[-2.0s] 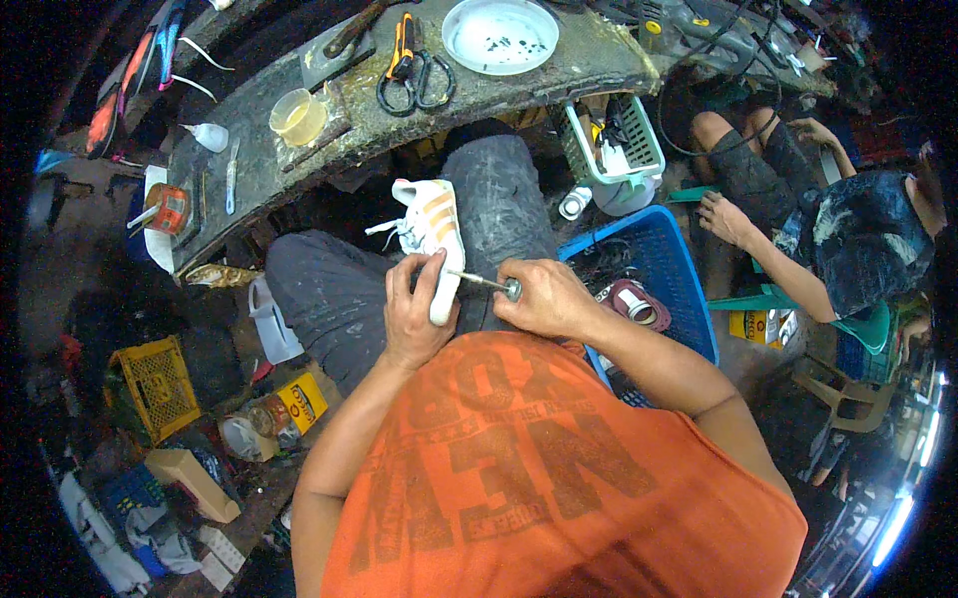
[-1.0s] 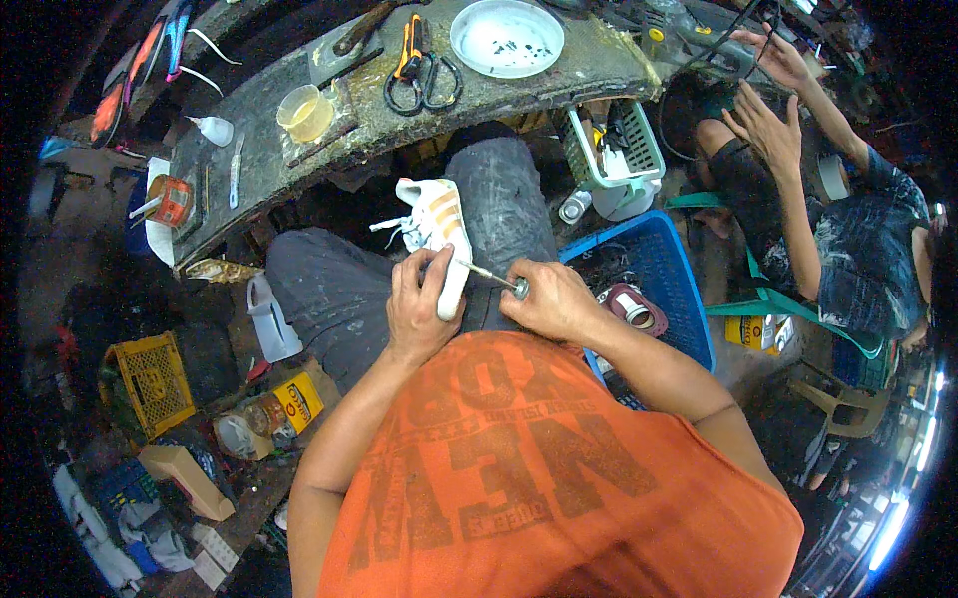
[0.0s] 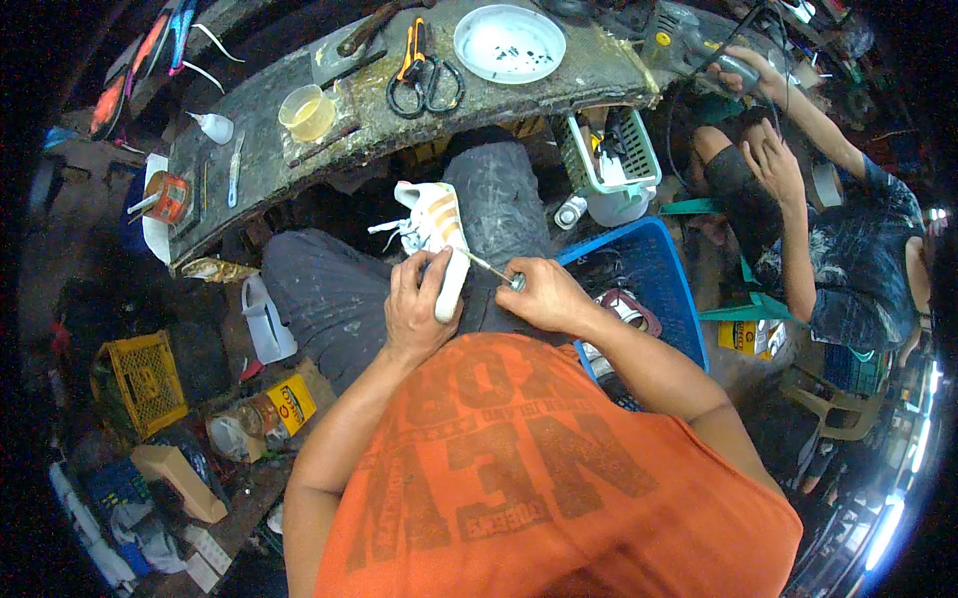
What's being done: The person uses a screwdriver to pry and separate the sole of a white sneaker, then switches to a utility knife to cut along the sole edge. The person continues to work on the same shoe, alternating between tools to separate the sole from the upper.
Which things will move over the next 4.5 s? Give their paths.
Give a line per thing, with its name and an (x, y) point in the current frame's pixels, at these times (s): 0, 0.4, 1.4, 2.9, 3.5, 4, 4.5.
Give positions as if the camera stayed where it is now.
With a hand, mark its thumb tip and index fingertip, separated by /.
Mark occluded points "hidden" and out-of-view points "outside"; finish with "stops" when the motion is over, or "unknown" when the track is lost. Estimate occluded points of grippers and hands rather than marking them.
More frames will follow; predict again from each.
white sneaker with tan stripes: (439, 239) (439, 236) (432, 239) (432, 237) (432, 237) (432, 219) (431, 229)
orange rotary tool with metal bit: (515, 281) (517, 281) (517, 281) (517, 298) (517, 305) (543, 276) (536, 280)
left hand: (450, 295)/(448, 248) (450, 297)/(448, 249) (450, 298)/(452, 246) (449, 293)/(453, 245) (448, 294)/(452, 244) (478, 273)/(482, 223) (467, 279)/(474, 229)
right hand: (500, 293)/(510, 284) (503, 294)/(513, 286) (503, 294)/(511, 286) (507, 306)/(512, 291) (507, 312)/(511, 299) (519, 287)/(528, 286) (520, 291)/(525, 289)

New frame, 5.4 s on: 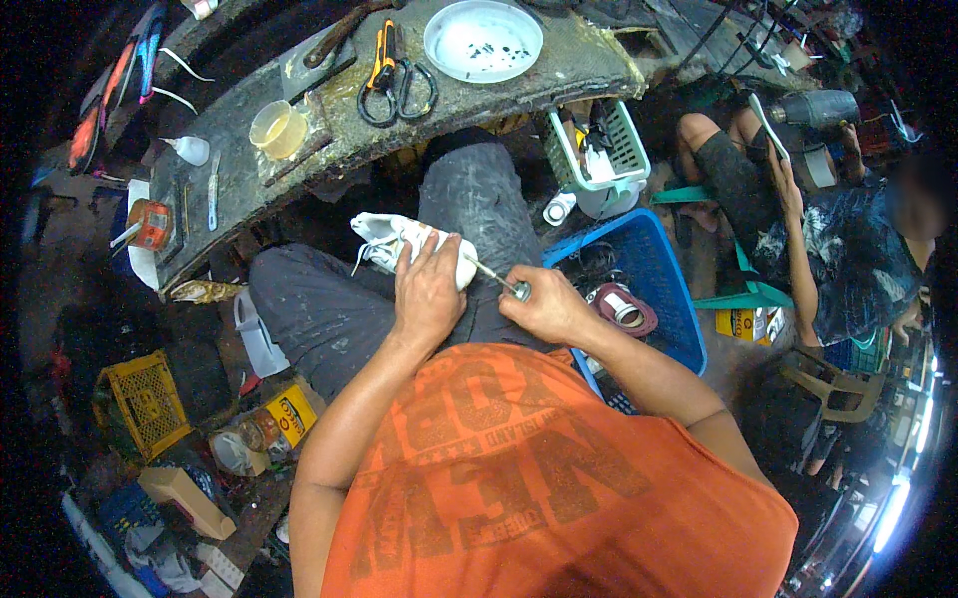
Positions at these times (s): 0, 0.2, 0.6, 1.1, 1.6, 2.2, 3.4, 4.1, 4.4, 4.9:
white sneaker with tan stripes: (409, 244) (410, 242) (408, 239) (407, 243) (407, 245) (407, 244) (387, 251) (396, 269) (396, 269) (388, 266)
orange rotary tool with metal bit: (519, 290) (518, 293) (539, 278) (535, 287) (532, 291) (531, 292) (539, 281) (530, 292) (529, 295) (539, 278)
left hand: (451, 285)/(454, 239) (451, 284)/(455, 237) (456, 269)/(462, 231) (464, 260)/(460, 231) (467, 259)/(459, 229) (467, 258)/(459, 229) (444, 266)/(455, 241) (456, 272)/(462, 254) (458, 269)/(462, 254) (452, 253)/(452, 246)
right hand: (504, 300)/(511, 292) (503, 303)/(511, 294) (520, 290)/(525, 293) (515, 299)/(523, 296) (514, 299)/(524, 295) (513, 299)/(525, 294) (513, 286)/(516, 288) (512, 301)/(522, 295) (513, 301)/(523, 296) (510, 276)/(517, 282)

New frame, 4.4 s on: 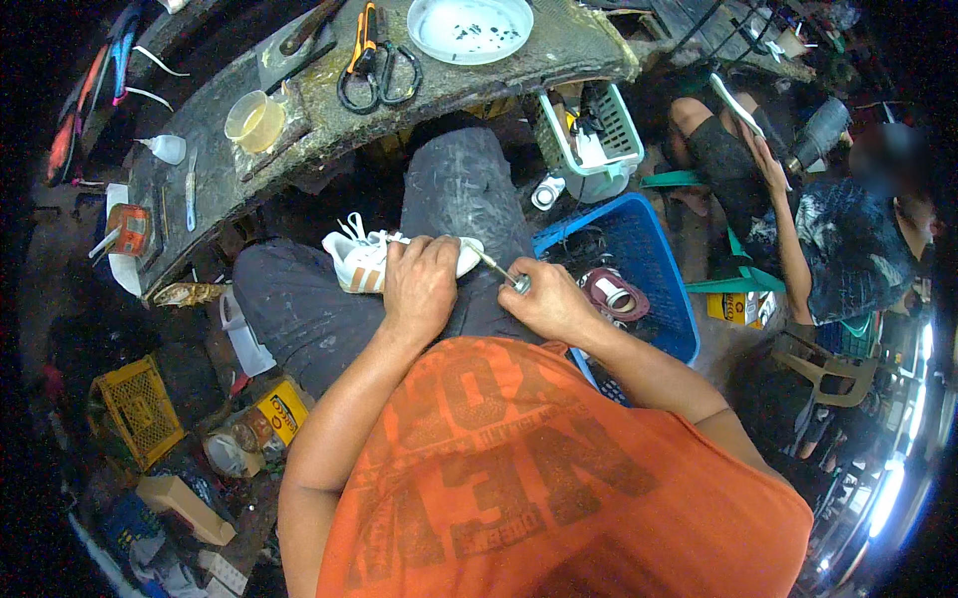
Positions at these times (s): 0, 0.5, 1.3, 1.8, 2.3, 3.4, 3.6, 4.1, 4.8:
white sneaker with tan stripes: (382, 262) (373, 259) (378, 257) (378, 257) (434, 220) (370, 273) (371, 273) (369, 274) (439, 215)
orange rotary tool with metal bit: (521, 284) (530, 267) (512, 258) (512, 258) (529, 270) (512, 235) (512, 235) (509, 233) (510, 224)
left hand: (447, 259)/(451, 244) (440, 243)/(439, 235) (441, 238)/(438, 231) (441, 240)/(440, 233) (433, 232)/(431, 204) (445, 226)/(445, 198) (444, 227)/(445, 200) (444, 224)/(444, 205) (433, 246)/(430, 191)
right hand: (504, 291)/(514, 285) (500, 265)/(508, 271) (490, 263)/(499, 262) (491, 262)/(499, 263) (497, 255)/(501, 258) (488, 236)/(500, 238) (491, 236)/(502, 238) (485, 240)/(497, 231) (489, 235)/(499, 230)

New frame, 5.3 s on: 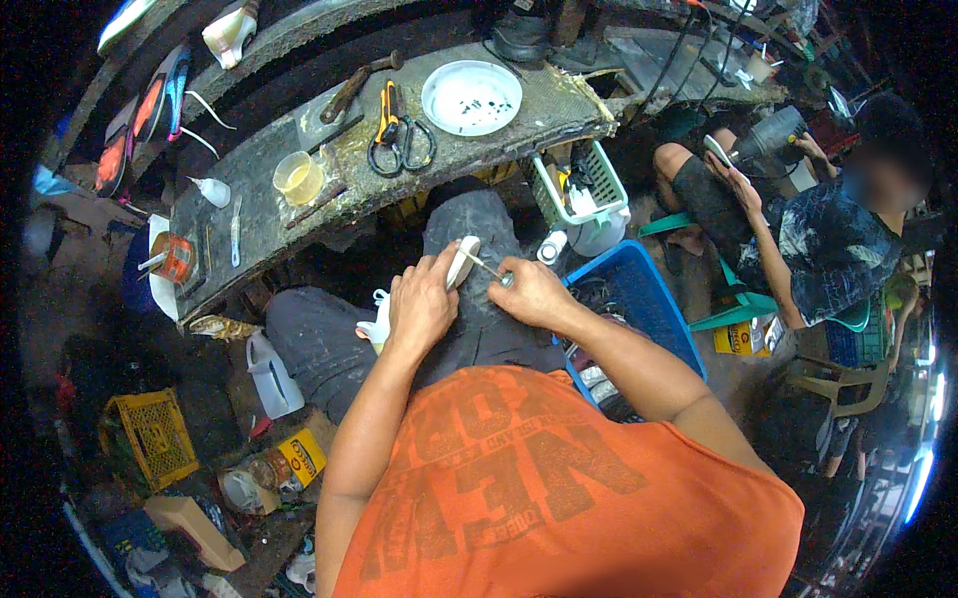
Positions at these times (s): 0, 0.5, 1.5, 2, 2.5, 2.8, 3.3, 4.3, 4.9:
white sneaker with tan stripes: (458, 265) (457, 263) (454, 262) (455, 264) (457, 263) (456, 264) (454, 264) (435, 280) (437, 280)
left hand: (447, 294)/(452, 244) (448, 291)/(444, 244) (446, 288)/(442, 252) (447, 290)/(449, 240) (446, 292)/(453, 239) (446, 291)/(451, 239) (447, 290)/(444, 244) (431, 312)/(427, 250) (433, 313)/(431, 253)

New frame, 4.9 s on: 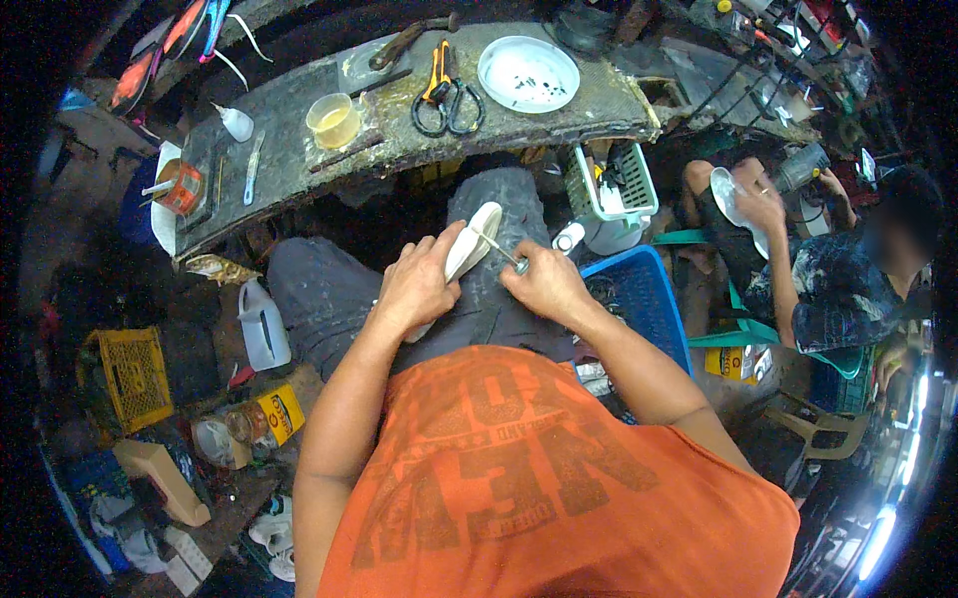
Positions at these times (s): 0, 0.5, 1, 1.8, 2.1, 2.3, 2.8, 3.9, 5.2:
white sneaker with tan stripes: (465, 251) (474, 249) (506, 286) (420, 236) (420, 236) (420, 236) (420, 236) (411, 242) (400, 259)
orange rotary tool with metal bit: (521, 266) (571, 277) (608, 238) (561, 350) (583, 404) (610, 414) (654, 205) (524, 229) (525, 284)
left hand: (449, 285)/(457, 222) (483, 282)/(466, 219) (490, 319)/(495, 262) (468, 369)/(439, 350) (485, 446)/(448, 436) (464, 471)/(437, 460) (283, 286)/(280, 267) (351, 199)/(438, 192) (380, 242)/(443, 241)
right hand: (504, 271)/(519, 260) (540, 254)/(546, 239) (586, 259)/(594, 218) (567, 399)/(525, 334) (603, 447)/(546, 395) (643, 453)/(576, 399) (633, 199)/(631, 182) (495, 228)/(501, 198) (511, 327)/(509, 240)

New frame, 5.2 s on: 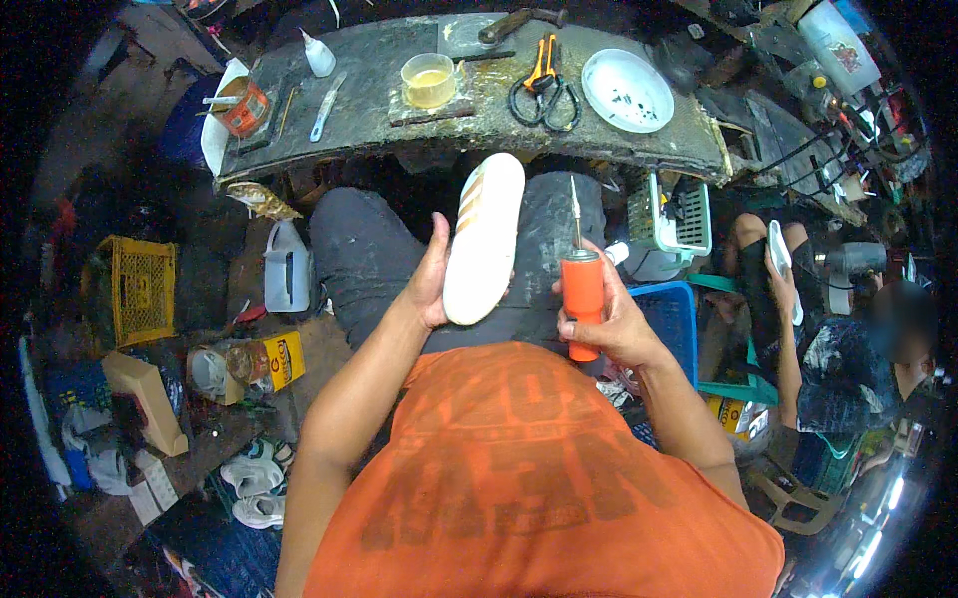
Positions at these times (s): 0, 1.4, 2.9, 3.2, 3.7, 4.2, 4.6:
orange rotary tool with metal bit: (582, 293) (547, 297) (533, 313) (532, 319) (532, 309) stops
left hand: (445, 215)/(506, 230) (483, 231)/(498, 237) (476, 232)/(499, 238) (465, 230)/(493, 234) (469, 228)/(491, 232) (462, 227)/(490, 230) (455, 226)/(479, 226)
right hand: (560, 331)/(575, 246) (535, 311)/(553, 287) (527, 327)/(539, 301) (529, 334)/(537, 306) (527, 323)/(537, 296) (534, 312)/(547, 287) (532, 317)/(544, 294)

